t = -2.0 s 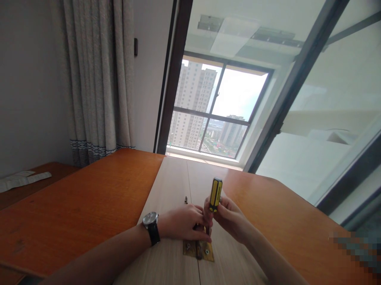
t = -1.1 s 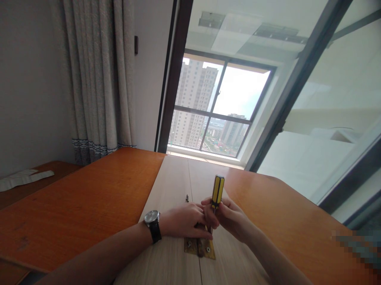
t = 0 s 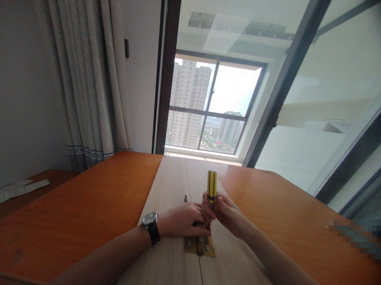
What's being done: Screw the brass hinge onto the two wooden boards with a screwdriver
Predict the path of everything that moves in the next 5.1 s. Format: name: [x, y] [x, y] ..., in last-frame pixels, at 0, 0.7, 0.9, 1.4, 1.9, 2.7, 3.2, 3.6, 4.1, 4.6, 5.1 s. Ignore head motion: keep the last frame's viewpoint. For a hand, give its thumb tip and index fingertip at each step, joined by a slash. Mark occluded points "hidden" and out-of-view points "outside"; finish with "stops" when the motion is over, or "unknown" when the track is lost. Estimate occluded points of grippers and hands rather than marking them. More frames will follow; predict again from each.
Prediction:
yellow and black screwdriver: [212, 199] [214, 200] [217, 201] [214, 201] [221, 201] [213, 196] [216, 195] stops
right hand: [218, 199]/[205, 205] [214, 202]/[202, 200] [216, 204]/[204, 200] [214, 204]/[207, 200] [211, 199]/[210, 197] [208, 200]/[205, 185] [217, 195]/[209, 179] [213, 196]/[207, 188] [219, 194]/[211, 181] [217, 193]/[209, 185] [216, 193]/[211, 177]

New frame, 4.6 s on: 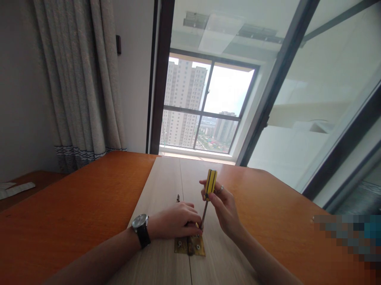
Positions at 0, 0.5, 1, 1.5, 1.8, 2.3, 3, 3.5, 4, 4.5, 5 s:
yellow and black screwdriver: [208, 196] [208, 195] [209, 197] [206, 197] [208, 199] [207, 200] [213, 201] [208, 199] [215, 193] [218, 188] [210, 197]
small metal screw: [201, 230] [202, 229] [201, 230] [202, 231] [201, 231] [200, 231] [200, 230] [200, 230] [199, 223] [188, 201] hidden
left hand: [203, 237]/[195, 236] [204, 237]/[196, 236] [205, 239]/[196, 237] [205, 241]/[198, 238] [205, 240]/[196, 238] [204, 238]/[196, 237] [203, 237]/[195, 237] [203, 238]/[194, 236] [202, 232]/[194, 230] [190, 203]/[187, 209] [173, 193]/[171, 198]
right hand: [208, 192]/[201, 185] [207, 193]/[203, 177] [211, 195]/[200, 181] [202, 197]/[198, 182] [206, 201]/[201, 190] [205, 201]/[215, 176] [208, 202]/[211, 176] [201, 200]/[201, 182] [208, 194]/[207, 179] [214, 182]/[213, 173] [206, 190]/[201, 184]

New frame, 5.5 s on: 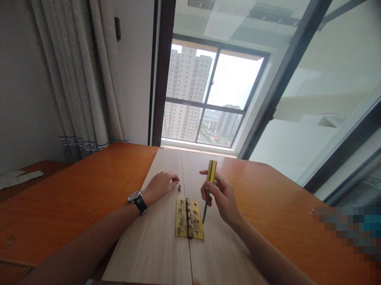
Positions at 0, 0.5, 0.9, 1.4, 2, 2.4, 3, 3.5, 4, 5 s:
yellow and black screwdriver: [210, 186] [206, 193] [207, 197] [208, 199] [210, 209] [206, 206] [211, 207] [213, 214] [214, 210] [211, 220]
right hand: [206, 181]/[200, 175] [201, 191]/[198, 186] [203, 195]/[198, 189] [207, 200]/[204, 204] [227, 207]/[205, 222] [211, 204]/[192, 201] [218, 202]/[199, 208] [218, 211]/[209, 221] [231, 202]/[210, 211] [218, 207]/[204, 220]

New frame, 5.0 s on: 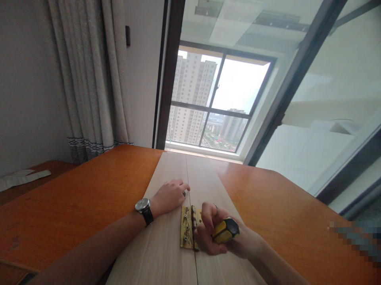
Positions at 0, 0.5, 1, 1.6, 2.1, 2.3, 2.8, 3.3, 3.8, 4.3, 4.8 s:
yellow and black screwdriver: [221, 234] [218, 224] [219, 227] [214, 220] [217, 219] [220, 228] [216, 219] [215, 222] [221, 229] [211, 216] [214, 215]
left hand: [182, 194]/[188, 194] [182, 195]/[188, 193] [183, 195]/[189, 194] [182, 195]/[188, 194] [182, 195]/[189, 193] [184, 194]/[189, 194] [181, 195]/[189, 193] [182, 195]/[189, 193] [181, 193]/[189, 191] [198, 205]/[205, 196] [214, 221]/[223, 199]
right hand: [230, 220]/[213, 233] [231, 230]/[216, 224] [227, 218]/[218, 243] [225, 213]/[205, 222] [227, 215]/[209, 224] [225, 220]/[219, 244] [219, 205]/[211, 231] [227, 214]/[210, 222] [218, 205]/[222, 248] [211, 201]/[206, 233] [207, 202]/[202, 218]

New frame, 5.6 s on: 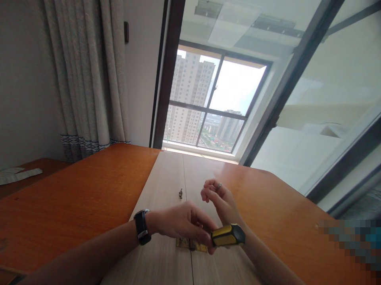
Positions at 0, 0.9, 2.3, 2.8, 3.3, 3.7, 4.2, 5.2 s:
yellow and black screwdriver: [220, 237] [209, 214] [212, 214] [211, 205] [212, 209] [212, 213] [214, 211] [213, 215]
left hand: [217, 247]/[221, 253] [212, 234]/[209, 219] [216, 235]/[211, 225] [216, 225]/[214, 217] [213, 220]/[214, 220] [211, 222]/[209, 224] [215, 225]/[215, 217] [217, 241]/[216, 218]
right hand: [204, 190]/[205, 189] [209, 198]/[201, 194] [221, 222]/[205, 203] [214, 208]/[204, 200] [221, 209]/[201, 199] [220, 212]/[206, 210] [227, 215]/[205, 202] [219, 224]/[205, 209]

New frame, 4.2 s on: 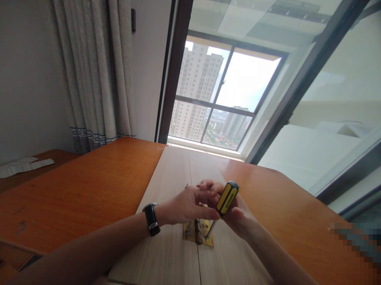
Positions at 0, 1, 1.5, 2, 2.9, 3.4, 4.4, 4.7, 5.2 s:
left hand: [225, 221]/[223, 213] [227, 237]/[224, 214] [223, 222]/[213, 218] [221, 223]/[222, 219] [221, 220]/[219, 216] [223, 226]/[222, 219] [225, 229]/[222, 221] [223, 227]/[220, 220] [228, 240]/[219, 234]
right hand: [238, 211]/[214, 198] [229, 220]/[214, 204] [232, 206]/[212, 210] [227, 211]/[215, 205] [224, 209]/[208, 204] [224, 211]/[208, 196] [228, 205]/[210, 206] [225, 209]/[211, 193] [230, 197]/[206, 193]

